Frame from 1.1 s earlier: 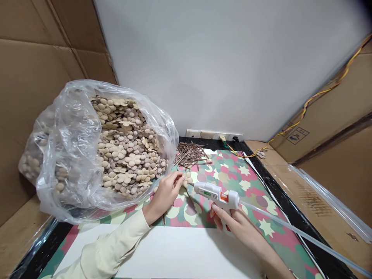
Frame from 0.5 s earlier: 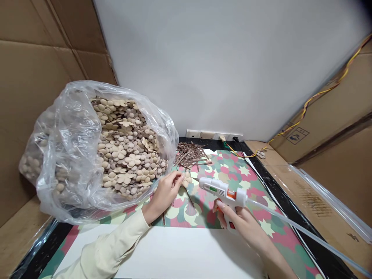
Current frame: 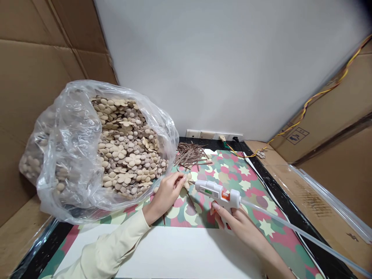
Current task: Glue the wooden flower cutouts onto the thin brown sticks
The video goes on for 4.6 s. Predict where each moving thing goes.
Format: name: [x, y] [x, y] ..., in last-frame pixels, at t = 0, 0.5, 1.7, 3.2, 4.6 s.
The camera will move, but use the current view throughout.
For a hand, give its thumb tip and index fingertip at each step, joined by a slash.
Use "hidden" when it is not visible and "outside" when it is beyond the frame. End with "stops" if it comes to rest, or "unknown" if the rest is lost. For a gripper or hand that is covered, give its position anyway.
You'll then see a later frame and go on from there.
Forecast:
white hot glue gun: [221, 195] [220, 194] [241, 186] [255, 186] [255, 186]
wooden flower cutout: [187, 181] [187, 180] [181, 173] [172, 169] [187, 188]
thin brown stick: [191, 201] [191, 201] [191, 201] [182, 200] [196, 205]
left hand: [185, 178]/[187, 182] [185, 178]/[187, 182] [179, 170]/[180, 172] [169, 167]/[171, 168] [188, 183]/[188, 186]
right hand: [215, 205]/[226, 228] [215, 204]/[224, 226] [239, 195]/[240, 193] [181, 186]/[180, 190] [194, 191]/[194, 195]

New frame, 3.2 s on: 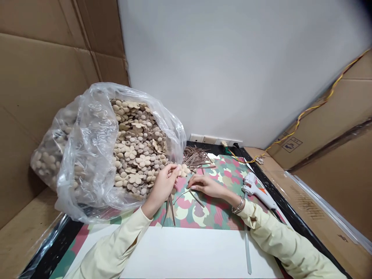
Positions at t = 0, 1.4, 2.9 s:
wooden flower cutout: [184, 170] [199, 188] [209, 204]
thin brown stick: [196, 199] [212, 203] [218, 196]
left hand: [182, 168]/[182, 170] [200, 184]/[199, 187] [209, 196]/[212, 202]
right hand: [191, 187]/[188, 191] [206, 191]/[204, 195] [207, 190]/[207, 193]

